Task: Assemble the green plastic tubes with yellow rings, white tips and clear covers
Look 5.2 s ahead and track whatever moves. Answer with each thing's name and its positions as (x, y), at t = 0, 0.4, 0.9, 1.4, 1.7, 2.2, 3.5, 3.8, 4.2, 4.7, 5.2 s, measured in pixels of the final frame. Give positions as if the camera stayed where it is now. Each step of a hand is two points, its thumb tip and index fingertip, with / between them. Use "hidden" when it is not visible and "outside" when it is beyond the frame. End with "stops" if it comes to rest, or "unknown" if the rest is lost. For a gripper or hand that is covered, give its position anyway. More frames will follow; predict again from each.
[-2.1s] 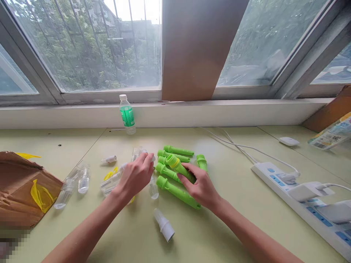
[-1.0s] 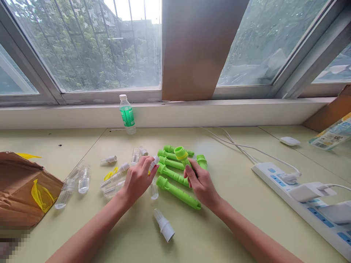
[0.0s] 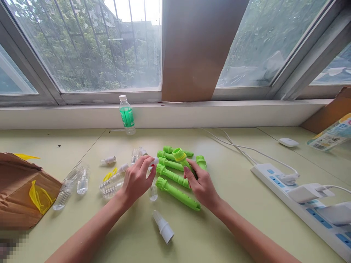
green tube with yellow ring: (187, 167) (183, 168) (179, 171) (179, 173) (179, 173) (180, 178) (182, 173) stops
white plastic tip: (154, 161) (152, 161) (151, 159) (154, 161) (155, 163) (158, 164) (163, 156) stops
clear plastic cover: (152, 190) (152, 190) (152, 190) (152, 190) (152, 190) (152, 190) (152, 190) (152, 190) (152, 190) (152, 190) (151, 182)
left hand: (153, 167)/(156, 161) (150, 162)/(150, 161) (153, 157)/(146, 153) (155, 158)/(150, 154) (160, 162)/(155, 158) (163, 165)/(157, 158) (156, 161)/(155, 155) (156, 164)/(158, 160) (156, 168)/(160, 164) (157, 197)/(159, 181) (153, 193)/(157, 177)
right hand: (185, 169)/(181, 162) (181, 173)/(180, 164) (179, 178)/(178, 168) (179, 178)/(177, 170) (180, 179)/(177, 171) (177, 182)/(173, 178) (180, 178)/(175, 174) stops

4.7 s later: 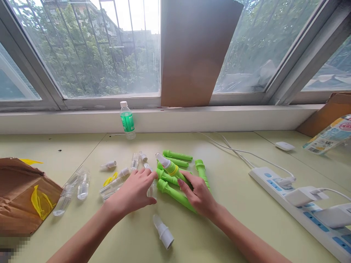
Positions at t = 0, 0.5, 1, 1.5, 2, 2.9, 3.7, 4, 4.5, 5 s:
green tube with yellow ring: (181, 176) (181, 175) (181, 176) (180, 179) (181, 177) (178, 159) (180, 162) stops
white plastic tip: (163, 160) (163, 159) (163, 161) (160, 166) (161, 168) (158, 157) (161, 161) (159, 163) stops
clear plastic cover: (151, 189) (150, 186) (141, 153) (154, 161) (155, 166) (152, 155) (156, 160) stops
left hand: (156, 201)/(158, 185) (152, 197)/(157, 181) (134, 145)/(144, 149) (148, 151)/(157, 155) (163, 166)/(159, 166) (159, 165)/(160, 156) (160, 170)/(162, 164) (159, 173)/(159, 168) (157, 172)/(156, 169) (159, 172)/(156, 170)
right hand: (179, 182)/(174, 177) (179, 181)/(174, 177) (179, 181)/(174, 176) (177, 183)/(173, 177) (177, 181)/(172, 171) (176, 160)/(178, 162) (182, 167)/(185, 163) (180, 170)/(181, 167) (180, 170)/(180, 163) (179, 167)/(181, 165)

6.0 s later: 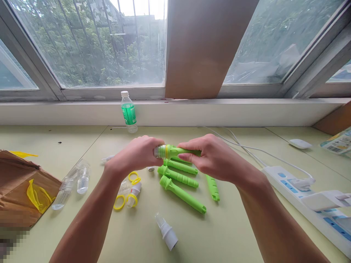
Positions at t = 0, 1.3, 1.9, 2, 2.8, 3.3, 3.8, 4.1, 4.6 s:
green tube with yellow ring: (183, 152) (186, 153) (183, 149) (183, 148) (182, 150) (178, 151) (179, 159) (178, 164) (177, 156)
left hand: (158, 161)/(154, 159) (171, 166)/(163, 160) (162, 146)/(162, 148) (162, 148)/(161, 149) (156, 147)/(160, 150) (161, 159)/(156, 156) (160, 150)/(163, 154) (167, 167)/(162, 167) (161, 156)/(163, 155)
right hand: (184, 156)/(187, 165) (186, 156)/(180, 157) (180, 152)/(176, 153) (180, 152)/(174, 152) (189, 155)/(187, 159) (188, 150)/(181, 153) (181, 163)/(185, 164) (178, 149)/(177, 155) (183, 156)/(180, 158)

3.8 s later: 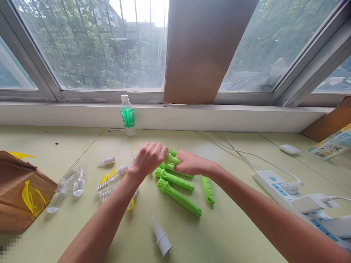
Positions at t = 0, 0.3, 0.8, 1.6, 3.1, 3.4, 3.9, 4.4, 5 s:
green tube with yellow ring: (177, 162) (176, 167) (174, 159) (178, 156) (181, 149) (180, 149) (180, 149) hidden hidden
left hand: (158, 153)/(161, 157) (164, 170)/(159, 170) (159, 159)/(161, 159) (158, 149)/(160, 139) (134, 165)/(147, 160) (136, 169)/(150, 164) (137, 173)/(137, 169) (130, 178)/(135, 172) (152, 154)/(157, 153)
right hand: (178, 166)/(182, 167) (175, 153)/(174, 159) (180, 159)/(178, 161) (170, 158)/(175, 160) (178, 155)/(176, 153) (178, 155)/(176, 153) (177, 156)/(177, 155) (176, 153)/(175, 153) (176, 153)/(177, 162)

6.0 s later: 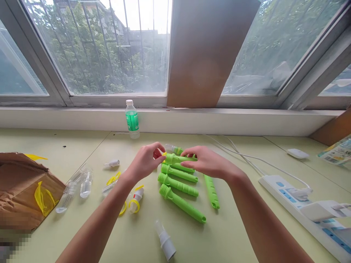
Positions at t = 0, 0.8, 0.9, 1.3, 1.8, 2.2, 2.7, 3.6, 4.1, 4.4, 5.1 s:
green plastic tube: (182, 159) (182, 154) (183, 154) (183, 153) (184, 154) (185, 154) (185, 153) (187, 154) (188, 156) (188, 157) (189, 159)
left hand: (166, 157)/(166, 156) (166, 157)/(166, 148) (166, 157)/(166, 148) (168, 155)/(165, 150) (167, 154)/(167, 150) (167, 156)/(170, 149) (167, 149)/(168, 145) (169, 151)/(169, 147) (170, 154)/(170, 150) (169, 155)/(168, 151) (168, 154)/(167, 148)
right hand: (184, 163)/(184, 165) (184, 159)/(180, 156) (184, 159)/(179, 155) (185, 157)/(180, 154) (184, 158)/(180, 160) (186, 160)/(182, 161) (184, 158)/(181, 162) (185, 158)/(183, 165) (187, 159)/(187, 168) (187, 158)/(183, 164) (187, 159)/(178, 155)

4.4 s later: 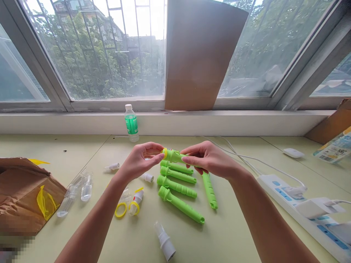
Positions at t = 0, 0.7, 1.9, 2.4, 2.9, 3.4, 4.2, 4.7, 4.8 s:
green plastic tube: (184, 158) (185, 160) (189, 160) (183, 156) (178, 152) (179, 154) (183, 156) (183, 158) (179, 153)
yellow plastic ring: (165, 153) (163, 154) (164, 147) (159, 141) (158, 142) (159, 143) (159, 140) stops
left hand: (166, 156)/(165, 152) (165, 155)/(164, 150) (170, 159)/(160, 152) (164, 150)/(156, 147) (168, 155)/(156, 145) (169, 154)/(156, 147) (168, 152)/(158, 145) stops
right hand: (183, 159)/(180, 165) (183, 159)/(175, 156) (185, 152)/(181, 162) (177, 166)/(174, 153) (176, 155)/(173, 157) (177, 154)/(174, 159) (178, 151)/(176, 160) (175, 155)/(174, 156) (172, 161)/(174, 155)

